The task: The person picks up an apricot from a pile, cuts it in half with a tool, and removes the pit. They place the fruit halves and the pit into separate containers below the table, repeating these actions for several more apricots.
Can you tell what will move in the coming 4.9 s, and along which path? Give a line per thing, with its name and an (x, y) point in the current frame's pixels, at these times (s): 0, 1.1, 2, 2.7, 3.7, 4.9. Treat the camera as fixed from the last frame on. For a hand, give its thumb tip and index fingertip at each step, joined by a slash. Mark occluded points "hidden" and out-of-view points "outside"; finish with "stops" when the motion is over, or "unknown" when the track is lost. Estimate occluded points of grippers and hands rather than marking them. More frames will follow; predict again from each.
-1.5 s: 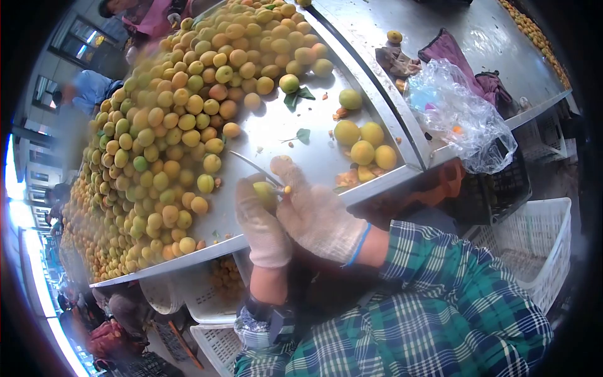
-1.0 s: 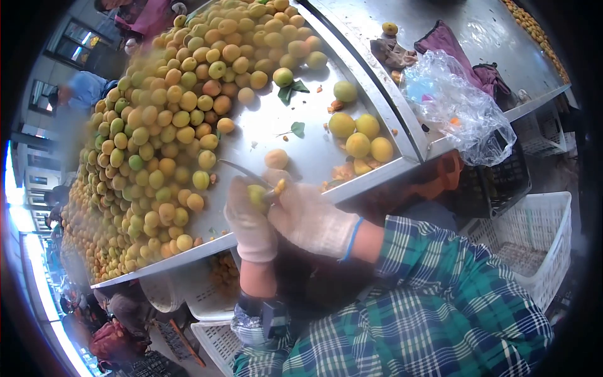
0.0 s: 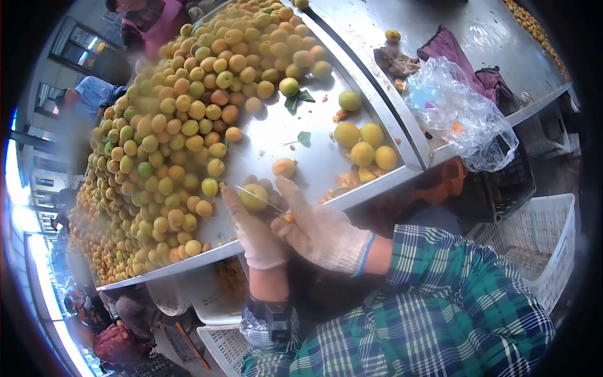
curved knife with red handle: (279, 210) (270, 203) (272, 203) hidden (298, 224) (316, 166)
yellow-green apricot: (253, 197) (242, 195) (264, 190) (285, 203) (295, 221) (285, 190)
left hand: (224, 190)/(254, 183) (241, 195)/(239, 177) (245, 188)/(272, 180) (303, 198)/(293, 191) (310, 225)/(293, 197) (267, 198)/(274, 180)
right hand: (282, 224)/(286, 180) (264, 214)/(273, 178) (282, 217)/(281, 179) (301, 217)/(302, 198) (305, 236)/(301, 223) (291, 182)/(296, 194)

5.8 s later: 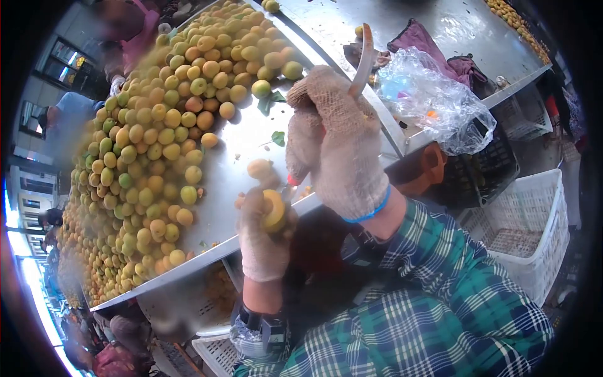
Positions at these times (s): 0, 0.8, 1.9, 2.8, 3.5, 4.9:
curved knife with red handle: (351, 97) (338, 99) (326, 97) (276, 165) (291, 162) (325, 145)
yellow-green apricot: (272, 210) (285, 211) (299, 223) (254, 210) (243, 205) (196, 299)
left hand: (246, 191)/(269, 181) (262, 190)/(288, 192) (277, 191)/(303, 201) (208, 194)/(261, 192) (200, 192)/(250, 191) (180, 308)/(191, 299)
right hand: (320, 75)/(296, 100) (308, 84)/(288, 102) (303, 86)/(292, 117) (254, 179)/(255, 170) (280, 189)/(283, 182) (299, 121)/(302, 124)

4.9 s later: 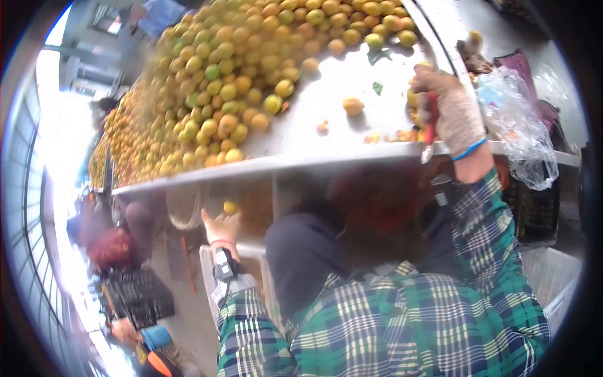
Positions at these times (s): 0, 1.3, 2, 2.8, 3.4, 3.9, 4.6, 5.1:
curved knife with red handle: (432, 102) (410, 56) (370, 84) (353, 106) (349, 126) (353, 116) (348, 108) (345, 123)
orange-yellow apricot: (310, 66) (341, 62) (359, 102) (348, 108) (319, 114) (329, 106) (329, 95) (330, 107)
left hand: (210, 209)/(225, 206) (338, 48)/(352, 48) (350, 79)/(367, 93) (342, 87)/(347, 97) (304, 87)/(327, 97) (300, 82)/(333, 88) (336, 82)/(337, 82) (312, 83)/(334, 91)
right hand: (419, 72)/(418, 77) (412, 65)/(408, 56) (379, 110)/(386, 68) (353, 122)/(370, 86) (345, 142)/(345, 138) (347, 128)/(367, 95) (342, 118)/(359, 91) (347, 131)/(361, 99)

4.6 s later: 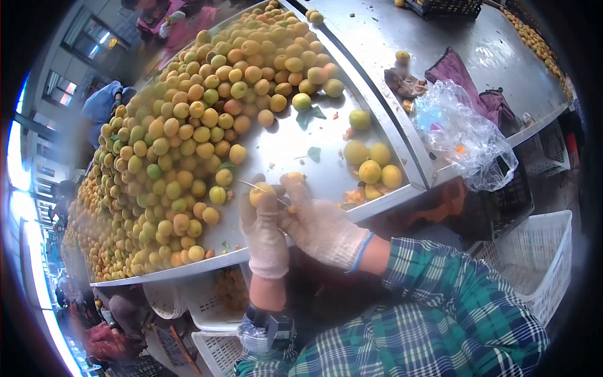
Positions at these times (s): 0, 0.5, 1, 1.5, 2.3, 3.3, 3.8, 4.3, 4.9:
curved knife with red handle: (283, 202) (284, 216) (288, 221) hidden hidden (325, 181) (408, 141) (393, 159) (386, 137)
orange-yellow apricot: (262, 195) (267, 202) (270, 205) (299, 209) (308, 207) (278, 210) (324, 223) (334, 237) (339, 247)
left hand: (262, 194)/(266, 178) (241, 193)/(266, 184) (257, 200)/(279, 191) (314, 203)/(302, 200) (315, 211)/(304, 195) (247, 192)/(282, 189) (296, 189)/(334, 209) (336, 244)/(329, 201) (356, 237)/(343, 208)
right hand: (279, 217)/(291, 178) (288, 224)/(295, 185) (289, 228)/(297, 184) (305, 220)/(308, 202) (310, 219)/(311, 207) (314, 193)/(316, 182) (384, 123)/(362, 137) (367, 157)/(353, 154) (376, 123)/(365, 148)

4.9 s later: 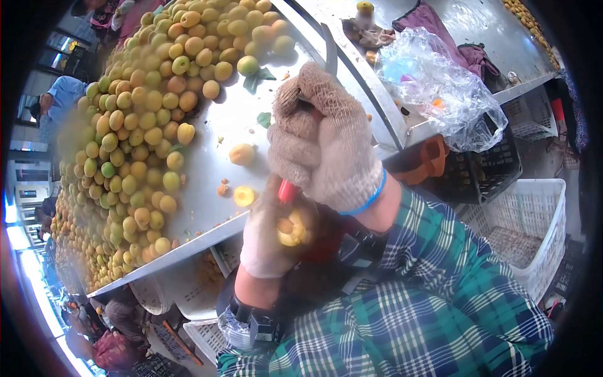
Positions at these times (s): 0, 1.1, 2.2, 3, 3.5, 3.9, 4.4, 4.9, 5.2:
curved knife with red handle: (325, 85) (236, 197) (295, 111) (291, 115) (275, 135) (308, 198) (360, 234) (372, 252) (405, 236)
orange-yellow apricot: (293, 229) (223, 199) (250, 189) (213, 184) (144, 315) (209, 328) hidden hidden hidden
yellow apricot with orange blush: (242, 155) (242, 155) (242, 155) (242, 155) (242, 155) (242, 155) (242, 155) (242, 155) (237, 167)
left hand: (311, 215)/(295, 181) (196, 173)/(232, 169) (255, 186)/(238, 189) (200, 166)/(212, 159) (137, 307)/(137, 299) (199, 327)/(201, 323) (162, 287)/(166, 274) (217, 181)/(199, 161) (249, 150)/(250, 134)
right hand: (309, 69)/(296, 104) (236, 202)/(238, 189) (279, 130)/(288, 122) (273, 131)/(278, 130) (244, 140)/(249, 137) (280, 158)/(282, 162) (355, 211)/(344, 195) (360, 266)/(360, 247) (390, 258)/(383, 241)

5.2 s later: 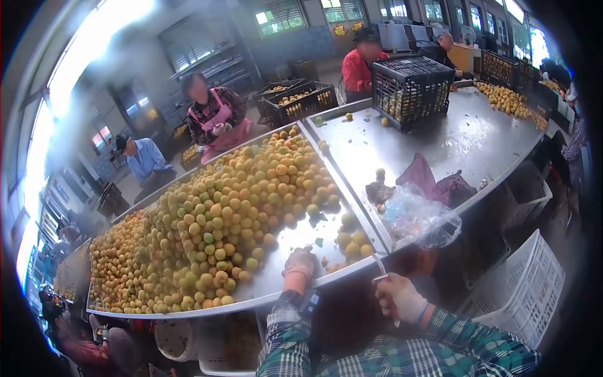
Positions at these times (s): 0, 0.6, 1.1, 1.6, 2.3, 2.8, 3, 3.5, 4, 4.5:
curved knife with red handle: (385, 278) (355, 276) (340, 283) (343, 286) (324, 296) (325, 303) (326, 306) (321, 303) (317, 309) (318, 312)
yellow apricot with orange blush: (304, 260) (305, 264) (300, 294) (302, 303) (315, 305) (319, 314) (321, 315) (313, 316) (292, 305) (296, 306)
left hand: (310, 256)/(310, 248) (299, 251)/(307, 255) (286, 285)/(301, 278) (284, 289)/(299, 287) (297, 292)/(314, 290) (304, 304)/(314, 303) (306, 305)/(313, 303) (295, 297)/(313, 299) (263, 296)/(293, 288) (265, 296)/(292, 289)
right hand: (379, 288)/(376, 284) (351, 286)/(354, 290) (337, 303)/(339, 297) (339, 306)/(339, 299) (328, 314)/(328, 288) (328, 319)/(335, 286) (326, 321)/(337, 288) (323, 324)/(319, 300) (317, 322)/(329, 286) (320, 325)/(328, 292)

